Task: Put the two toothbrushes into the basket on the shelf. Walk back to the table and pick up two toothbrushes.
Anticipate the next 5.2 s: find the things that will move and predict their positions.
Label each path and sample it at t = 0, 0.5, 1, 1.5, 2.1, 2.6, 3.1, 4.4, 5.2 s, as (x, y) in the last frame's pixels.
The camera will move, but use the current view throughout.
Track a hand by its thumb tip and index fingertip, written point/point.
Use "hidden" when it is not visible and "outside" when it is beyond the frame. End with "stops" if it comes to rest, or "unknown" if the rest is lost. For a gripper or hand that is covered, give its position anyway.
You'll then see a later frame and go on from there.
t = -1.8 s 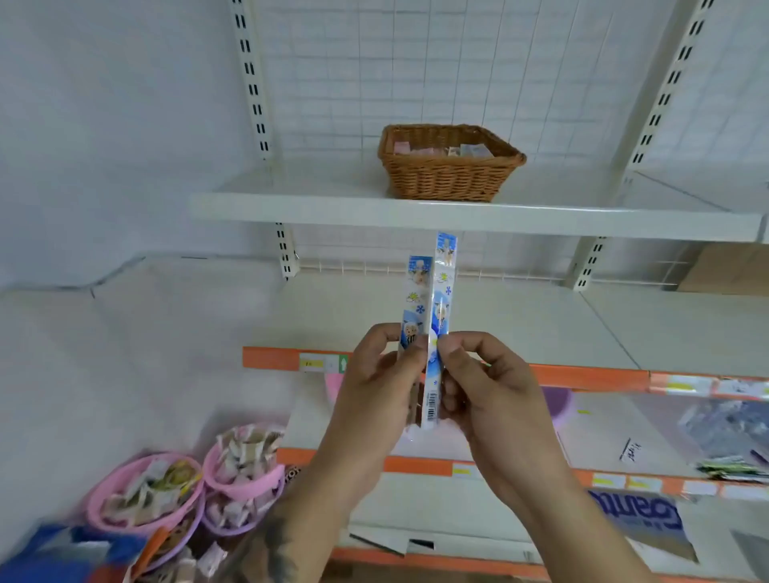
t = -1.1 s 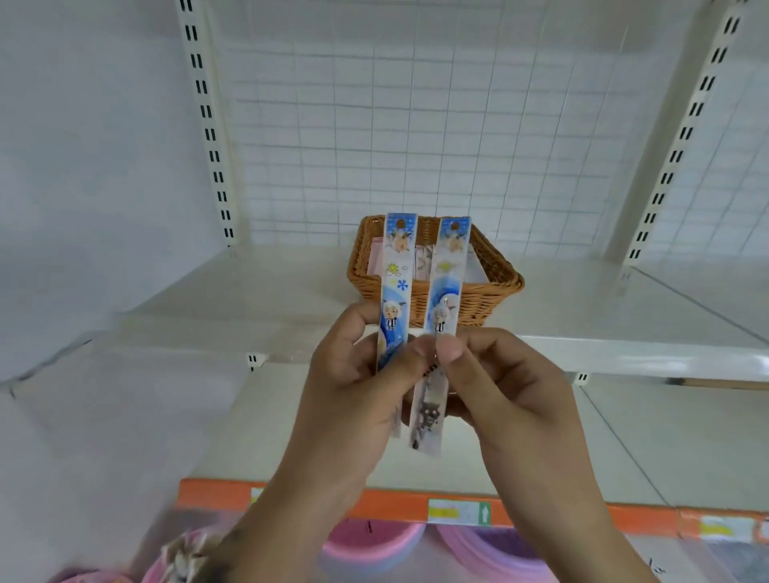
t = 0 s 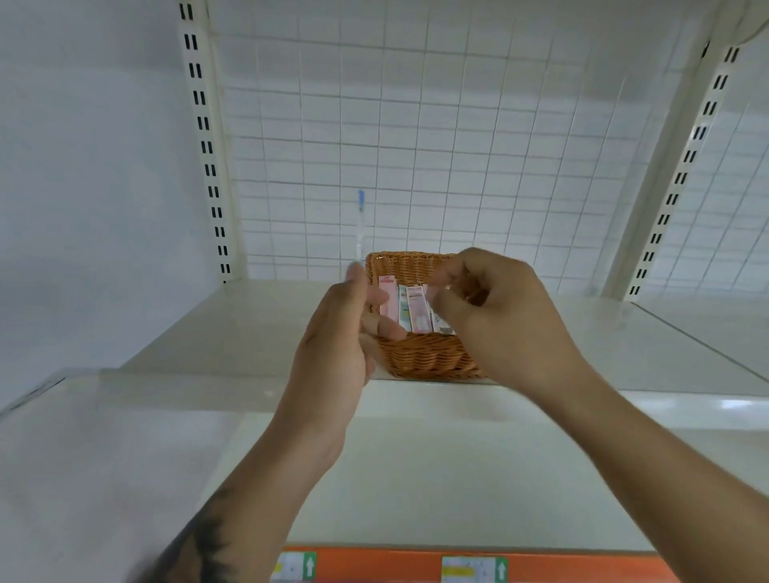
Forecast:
blue cartoon toothbrush pack: (359, 267) (403, 284) (429, 308) (419, 312) hidden hidden hidden hidden hidden
left hand: (352, 267)/(392, 295) (403, 304)/(415, 312) (355, 422)/(334, 379) (353, 446)/(334, 380) outside unknown
right hand: (436, 290)/(434, 293) (416, 321)/(419, 291) (442, 305)/(427, 305) (446, 335)/(445, 330) outside unknown

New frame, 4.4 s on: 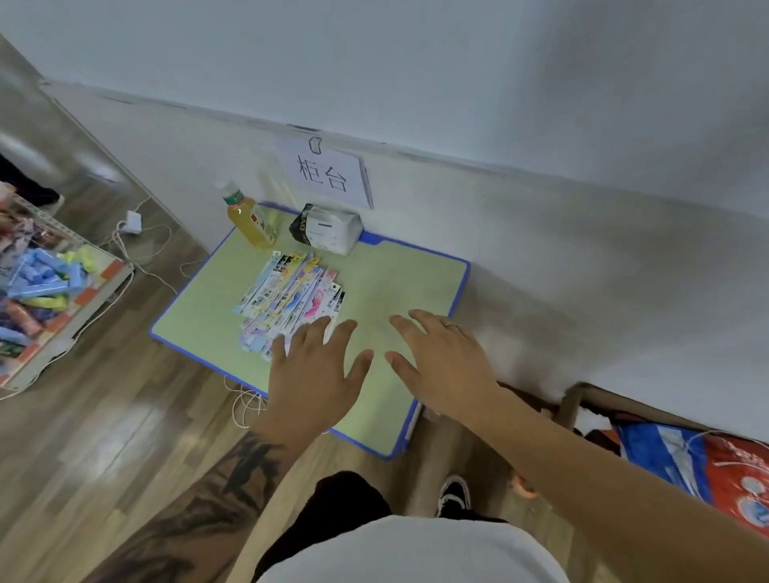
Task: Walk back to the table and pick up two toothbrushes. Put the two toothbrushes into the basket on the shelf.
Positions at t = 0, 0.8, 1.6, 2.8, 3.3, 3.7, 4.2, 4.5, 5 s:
blue cartoon toothbrush pack: hidden (290, 282) (268, 285) (292, 302) (326, 538) outside outside hidden hidden
pink cartoon toothbrush pack: (322, 302) (322, 302) (322, 302) (321, 310) outside outside hidden hidden hidden
left hand: (368, 347)/(352, 319) (281, 303)/(285, 291) (275, 278)/(277, 291) (300, 308)/(304, 299) (324, 538)/(344, 544) outside outside unknown
right hand: (390, 351)/(395, 313) (296, 298)/(309, 308) (269, 289)/(273, 300) (323, 301)/(322, 309) outside outside unknown

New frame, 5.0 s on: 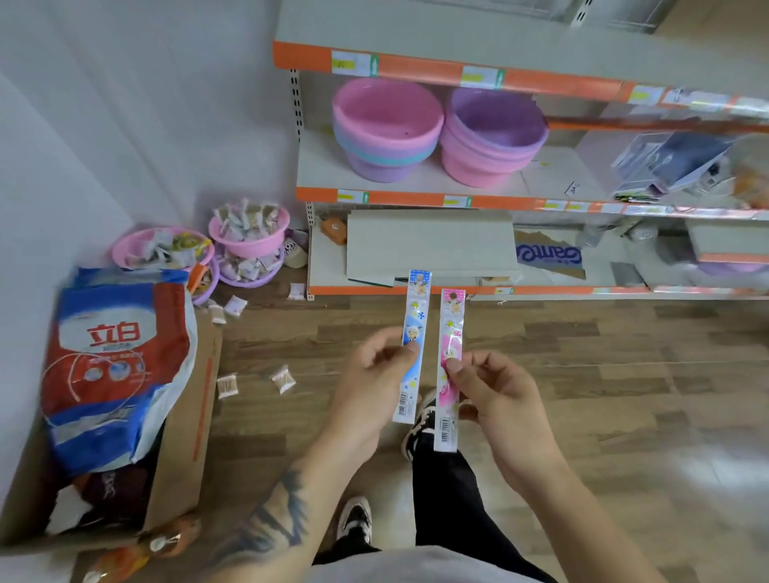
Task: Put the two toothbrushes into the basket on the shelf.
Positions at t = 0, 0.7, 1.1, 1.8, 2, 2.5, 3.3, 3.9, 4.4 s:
blue cartoon toothbrush pack: (412, 346) (543, 8) outside outside outside outside outside outside outside
pink cartoon toothbrush pack: (449, 369) outside outside outside outside outside outside stops
left hand: (414, 343)/(425, 332) (551, 3)/outside outside outside outside outside outside outside outside
right hand: (452, 364)/(452, 373) outside outside outside outside outside outside outside outside

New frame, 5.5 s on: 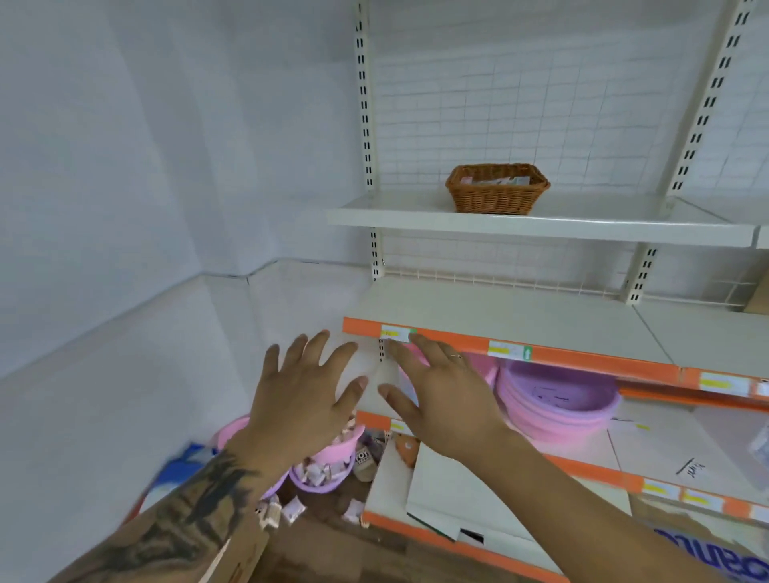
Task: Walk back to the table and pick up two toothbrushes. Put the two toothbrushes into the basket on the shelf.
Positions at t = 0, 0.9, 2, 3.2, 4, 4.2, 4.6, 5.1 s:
left hand: (363, 378)/(352, 349) outside unknown
right hand: (385, 387)/(390, 347) outside unknown

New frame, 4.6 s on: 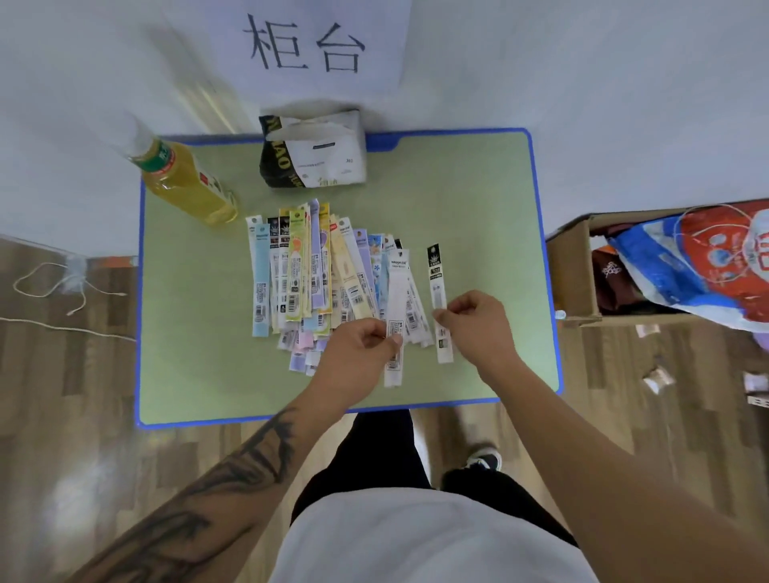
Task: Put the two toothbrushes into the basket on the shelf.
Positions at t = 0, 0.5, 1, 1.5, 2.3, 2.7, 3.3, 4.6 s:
white toothbrush pack: (395, 317) (689, 443) outside outside outside hidden hidden hidden
black-topped white toothbrush pack: (440, 304) (765, 461) outside outside outside hidden hidden hidden
left hand: (396, 335)/(393, 346) (670, 472)/(693, 481) outside outside outside unknown
right hand: (437, 310)/(450, 314) (756, 479)/(742, 473) outside outside outside unknown

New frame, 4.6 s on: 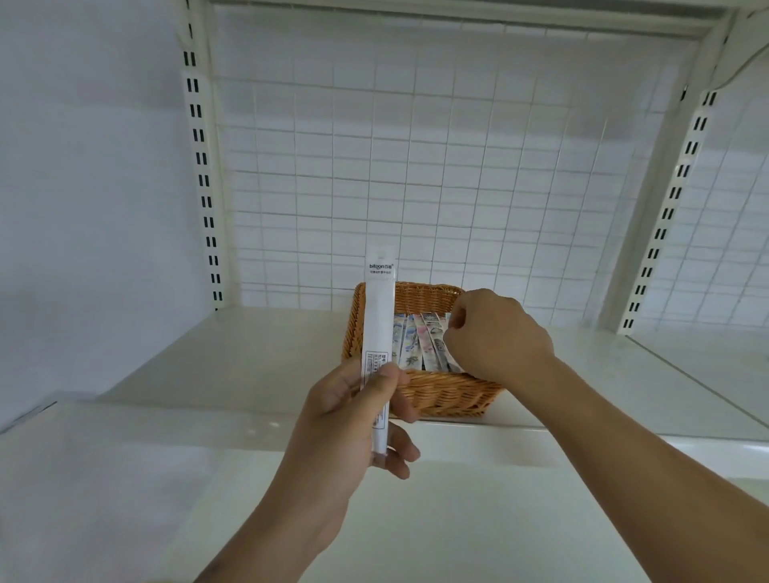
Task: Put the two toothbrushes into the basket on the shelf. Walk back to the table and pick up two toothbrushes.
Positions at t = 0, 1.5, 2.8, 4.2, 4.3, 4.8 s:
white toothbrush pack: (377, 351) (464, 344) hidden hidden hidden hidden
left hand: (389, 364)/(406, 376) (366, 457)/(350, 417) outside unknown
right hand: (457, 332)/(449, 328) (478, 339)/(456, 342) outside unknown

